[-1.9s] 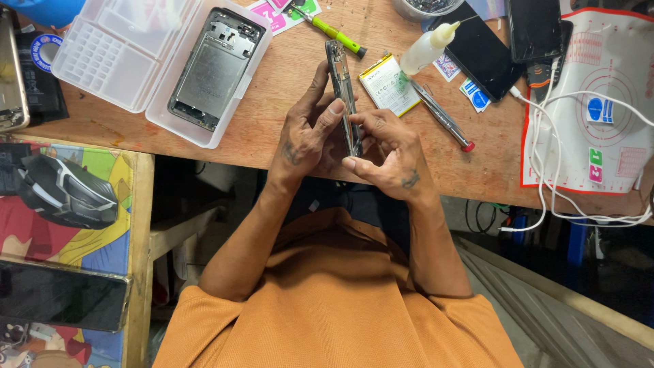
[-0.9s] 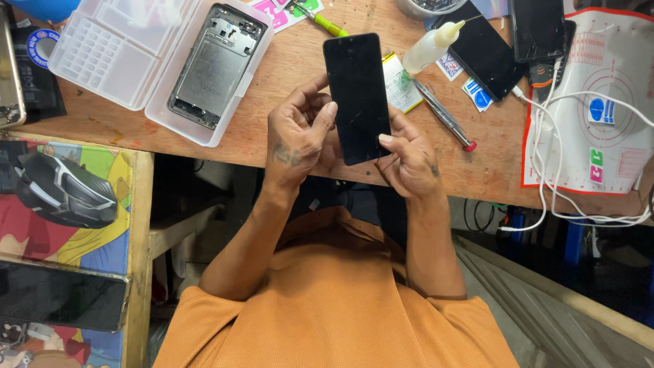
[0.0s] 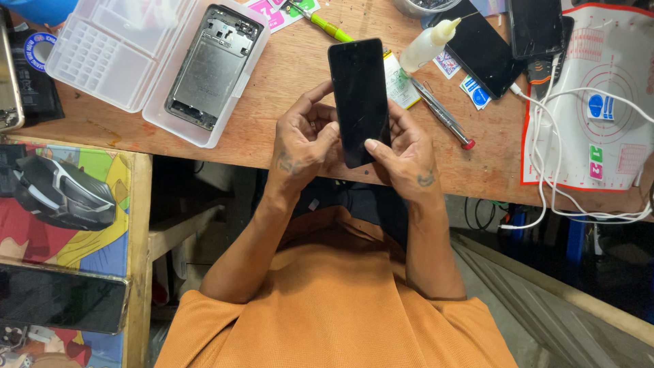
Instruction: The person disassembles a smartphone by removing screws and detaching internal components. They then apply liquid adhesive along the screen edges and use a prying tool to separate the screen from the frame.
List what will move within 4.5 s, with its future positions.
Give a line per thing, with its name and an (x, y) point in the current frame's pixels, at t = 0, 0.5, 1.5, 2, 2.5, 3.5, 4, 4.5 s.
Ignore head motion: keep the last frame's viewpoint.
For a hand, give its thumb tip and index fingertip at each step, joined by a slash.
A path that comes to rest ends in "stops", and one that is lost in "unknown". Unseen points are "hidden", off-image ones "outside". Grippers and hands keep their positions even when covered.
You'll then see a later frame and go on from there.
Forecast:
black smartphone screen assembly: (360, 102) (344, 116) (337, 124) (338, 125) (339, 125) (340, 125) (334, 122) (335, 119)
translucent needle-tip squeeze bottle: (424, 48) (424, 48) (441, 51) (445, 100) (445, 104) (461, 104) (449, 35) (456, 38)
left hand: (337, 124)/(335, 82) (369, 152)/(316, 83) (342, 155)/(322, 92) (340, 160)/(326, 92) (339, 158)/(326, 91) (340, 159)/(327, 93) (350, 156)/(320, 90) (351, 149)/(317, 96)
right hand: (364, 143)/(374, 97) (356, 167)/(361, 120) (414, 64)/(443, 41) (442, 114)/(441, 82) (444, 118)/(438, 86) (444, 113)/(453, 85) (400, 45)/(427, 25) (534, 75)/(538, 64)

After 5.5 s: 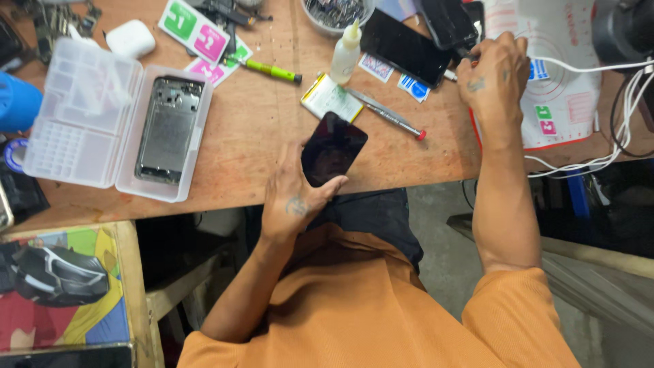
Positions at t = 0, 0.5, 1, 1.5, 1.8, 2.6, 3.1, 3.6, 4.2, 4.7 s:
black smartphone screen assembly: (327, 157) (332, 153) (324, 152) (300, 161) (300, 163) (300, 163) (301, 164) (303, 165) stops
orange and grey prying tool: (465, 53) (463, 58) (514, 52) (382, 121) (377, 123) (379, 123) (374, 138) (381, 123) stops
left hand: (344, 178)/(308, 140) (351, 176)/(315, 135) (342, 173)/(304, 135) (323, 187)/(286, 137) (319, 189)/(287, 137) (320, 188)/(290, 138) (319, 187)/(290, 138) (318, 192)/(294, 136) (330, 186)/(305, 125) (329, 185)/(310, 125)
right hand: (468, 63)/(476, 56) (480, 64)/(480, 65) (529, 84)/(530, 68) (348, 122)/(358, 111) (344, 124)/(348, 114) (348, 126)/(352, 117) (343, 134)/(352, 124) (356, 129)/(360, 120) (359, 130)/(362, 119) (364, 134)/(364, 123)

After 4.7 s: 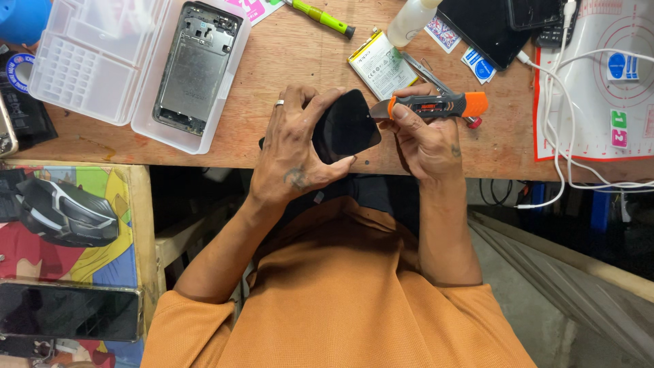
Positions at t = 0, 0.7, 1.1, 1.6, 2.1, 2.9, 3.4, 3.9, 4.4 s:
orange and grey prying tool: (429, 105) (434, 109) (435, 118) (416, 132) (421, 135) (413, 137) (433, 117) (434, 114) (434, 107)
right hand: (399, 110)/(401, 96) (396, 113)/(403, 97) (391, 106)/(401, 97) (378, 109)/(395, 100) (382, 111)/(399, 104) (376, 110)/(393, 104) (392, 114)/(403, 98) (402, 116)/(404, 100) (392, 105)/(398, 96)

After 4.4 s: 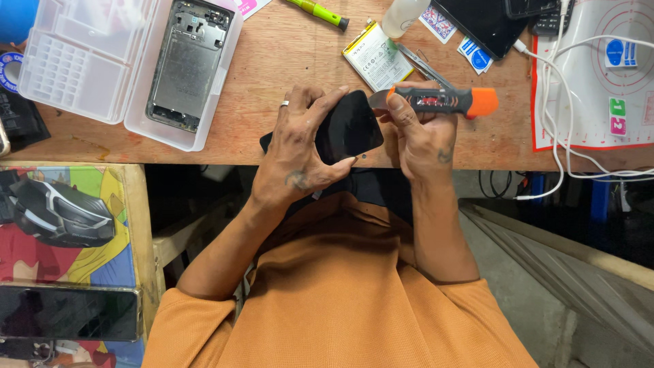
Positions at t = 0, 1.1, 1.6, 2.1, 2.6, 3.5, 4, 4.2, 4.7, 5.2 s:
black smartphone screen assembly: (326, 135) (312, 134) stops
translucent needle-tip squeeze bottle: (405, 13) (424, 20) (402, 50) (392, 52) (405, 51) (417, 0) (403, 10) stops
orange and grey prying tool: (433, 100) (409, 117) stops
left hand: (350, 163)/(342, 88) (340, 161)/(324, 83) (359, 173)/(304, 59) (357, 171)/(306, 62) (352, 171)/(305, 68) (356, 170)/(305, 65) (349, 165)/(312, 69) (341, 164)/(324, 85) (339, 166)/(334, 99) (340, 167)/(334, 102)
right hand: (391, 98)/(397, 89) (418, 36)/(428, 6) (421, 60)/(389, 41) (411, 63)/(379, 45) (427, 60)/(394, 40) (407, 15)/outside (410, 121)/(432, 76) (399, 122)/(401, 92) (404, 124)/(403, 94) (405, 125)/(401, 98)

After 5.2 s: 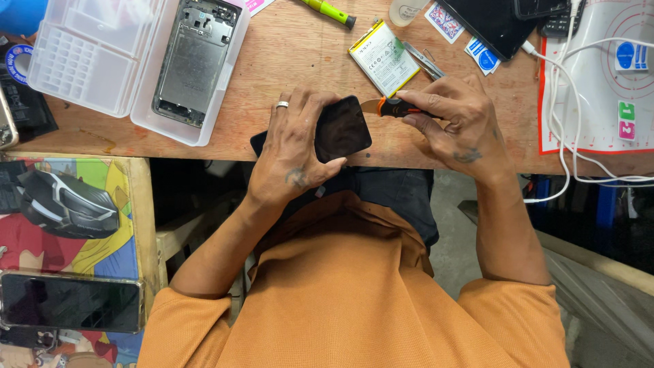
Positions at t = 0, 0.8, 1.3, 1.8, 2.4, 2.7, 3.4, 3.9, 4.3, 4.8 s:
orange and grey prying tool: (411, 109) (414, 108) (454, 104) (451, 135) (434, 121) (423, 121) (397, 115) (413, 48) (421, 55) (436, 87)
left hand: (340, 164)/(335, 98) (343, 154)/(343, 93) (335, 151)/(343, 106) (335, 157)/(353, 109) (331, 157)/(354, 103) (334, 154)/(354, 104) (332, 151)/(353, 101) (330, 153)/(357, 107) (331, 155)/(356, 104) (336, 162)/(354, 101)
right hand: (406, 122)/(402, 95) (407, 120)/(406, 95) (440, 123)/(450, 97) (421, 137)/(438, 115) (399, 131)/(411, 108) (390, 128)/(403, 108) (379, 113)/(384, 100) (378, 94)/(390, 78) (386, 96)/(389, 92) (404, 99)/(404, 100)

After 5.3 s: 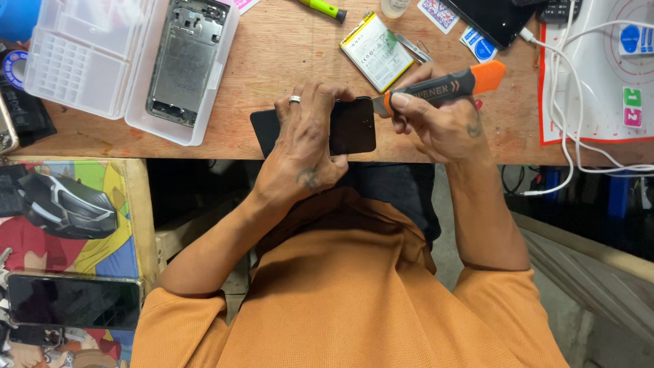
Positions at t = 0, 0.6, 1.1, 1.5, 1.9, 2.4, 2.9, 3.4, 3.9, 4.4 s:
black smartphone screen assembly: (314, 131) (315, 129) (311, 124) (310, 122) (308, 117) stops
orange and grey prying tool: (439, 90) (423, 86) (431, 85) (437, 90) (425, 93) (436, 108) (422, 96) (427, 103) (426, 111) (412, 107)
left hand: (337, 156)/(347, 96) (341, 156)/(354, 95) (338, 146)/(342, 88) (339, 151)/(340, 89) (341, 157)/(331, 83) (340, 146)/(327, 78) (340, 148)/(327, 80) (338, 149)/(329, 81) (337, 142)/(325, 78) (338, 145)/(324, 79)
right hand: (399, 96)/(404, 89) (399, 93)/(393, 97) (397, 92)/(398, 86) (398, 96)/(401, 90) (392, 100)/(394, 95) (391, 109)/(399, 105) (393, 102)/(394, 102) (388, 110)/(391, 105) (388, 114)/(389, 114) (390, 111)/(389, 115)

